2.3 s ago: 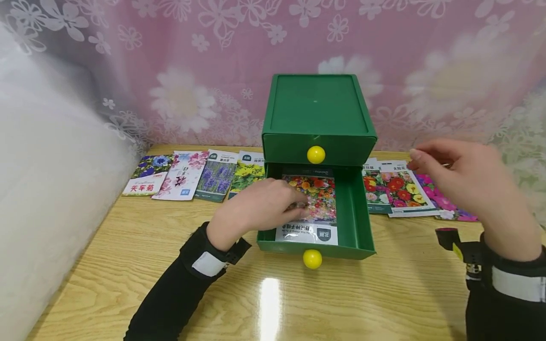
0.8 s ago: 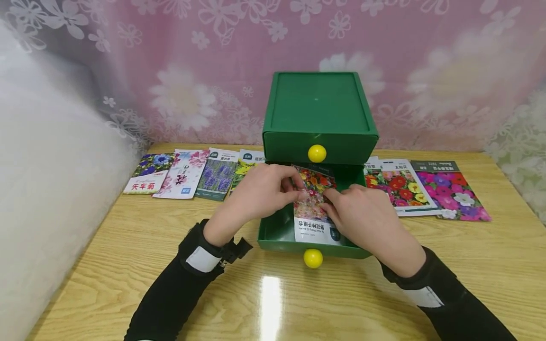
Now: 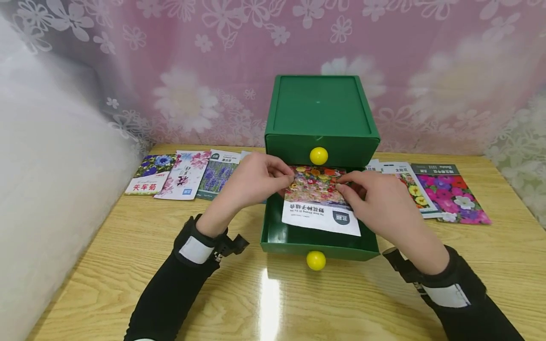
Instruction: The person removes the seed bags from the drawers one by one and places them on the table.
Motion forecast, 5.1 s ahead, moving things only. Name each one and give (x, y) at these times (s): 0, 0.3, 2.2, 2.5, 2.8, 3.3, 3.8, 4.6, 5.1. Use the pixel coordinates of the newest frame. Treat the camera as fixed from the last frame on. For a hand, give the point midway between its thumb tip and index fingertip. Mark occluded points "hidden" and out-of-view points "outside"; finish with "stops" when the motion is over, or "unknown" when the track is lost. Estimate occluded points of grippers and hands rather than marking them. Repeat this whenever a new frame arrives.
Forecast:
mixed wildflower seed bag: (320, 199) (341, 207) hidden (492, 185) (473, 191) stops
left hand: (297, 180) (311, 202) (303, 151) (303, 152) (303, 151) (290, 138) (286, 136) stops
right hand: (341, 189) (358, 190) unknown

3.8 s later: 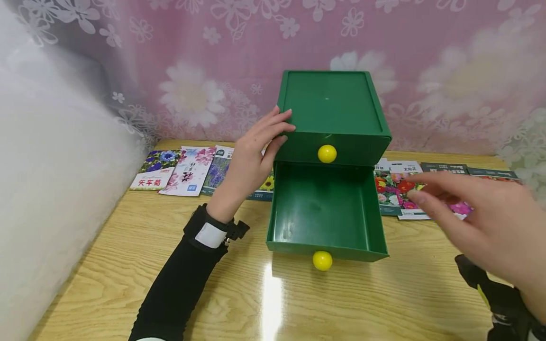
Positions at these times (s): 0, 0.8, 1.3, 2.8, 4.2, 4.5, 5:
green drawer with yellow knob: (326, 214) (325, 213) (325, 210) (324, 188) (322, 174) stops
right hand: (411, 189) (316, 277) (322, 269) (320, 219) (324, 192) (325, 190) (323, 203)

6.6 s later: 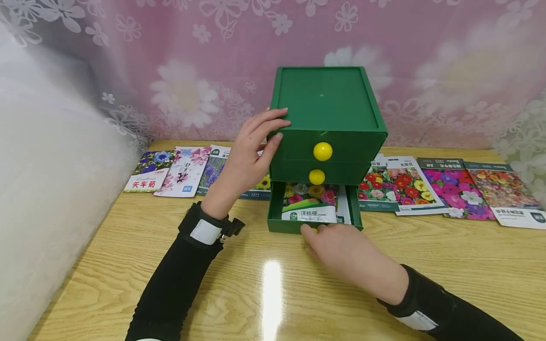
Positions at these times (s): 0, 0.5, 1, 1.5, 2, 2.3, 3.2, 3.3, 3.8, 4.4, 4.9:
green drawer with yellow knob: (314, 210) (315, 221) (315, 224) stops
seed bag with multicolored rose-like flowers: (309, 203) (309, 203) (309, 203) (309, 203) (310, 218) (313, 218) (313, 215) (310, 218) (288, 256) (265, 309) (271, 306)
left hand: (290, 131) (289, 131) (286, 128) (304, 174) (303, 207) (303, 209) (301, 204) (296, 206) (273, 246) (243, 310) (250, 309)
right hand: (312, 245) (316, 266) (315, 274) (341, 214) (332, 213) (332, 212) (330, 206) (327, 211) (316, 258) (298, 329) (297, 321)

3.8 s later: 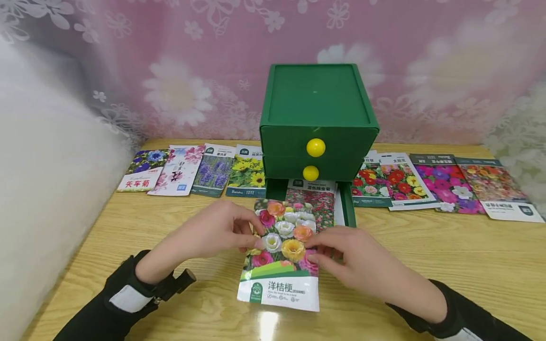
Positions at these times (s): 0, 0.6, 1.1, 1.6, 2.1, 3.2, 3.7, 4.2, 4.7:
seed bag with multicolored rose-like flowers: (282, 252) (261, 304) (267, 302) (255, 298) stops
seed bag with small red and pink flowers: (312, 202) (312, 202) (312, 202) (312, 202) (308, 213) (308, 213) (307, 229) (311, 289) (310, 314)
left hand: (268, 243) (239, 306) (246, 305) (260, 269) (291, 213) (291, 213) (287, 234) (285, 301) (285, 340)
right hand: (310, 254) (293, 324) (293, 317) (317, 274) (332, 223) (324, 217) (335, 240) (347, 303) outside

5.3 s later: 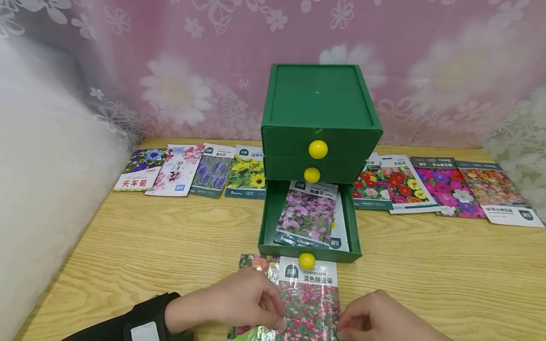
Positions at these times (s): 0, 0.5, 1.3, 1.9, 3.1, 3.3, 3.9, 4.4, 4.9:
seed bag with light purple flowers: (307, 215) (307, 215) (306, 215) (305, 213) (313, 214) (322, 224) (345, 299) (345, 317) (348, 309)
left hand: (287, 322) (287, 281) (293, 210) (291, 215) (296, 203) (304, 216) (330, 316) outside (326, 336)
right hand: (343, 331) (351, 285) (323, 217) (324, 216) (332, 200) (340, 213) (373, 297) (373, 323) (370, 314)

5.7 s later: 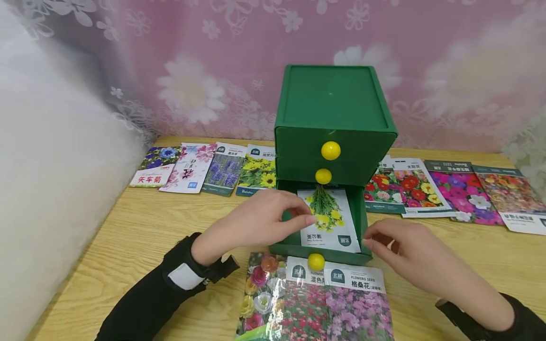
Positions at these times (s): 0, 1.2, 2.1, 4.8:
white seed bag with yellow flowers: (328, 218) (316, 217) (318, 209) (398, 306)
left hand: (317, 223) (295, 224) (305, 205) (361, 321)
right hand: (366, 243) (336, 219) (337, 209) unknown

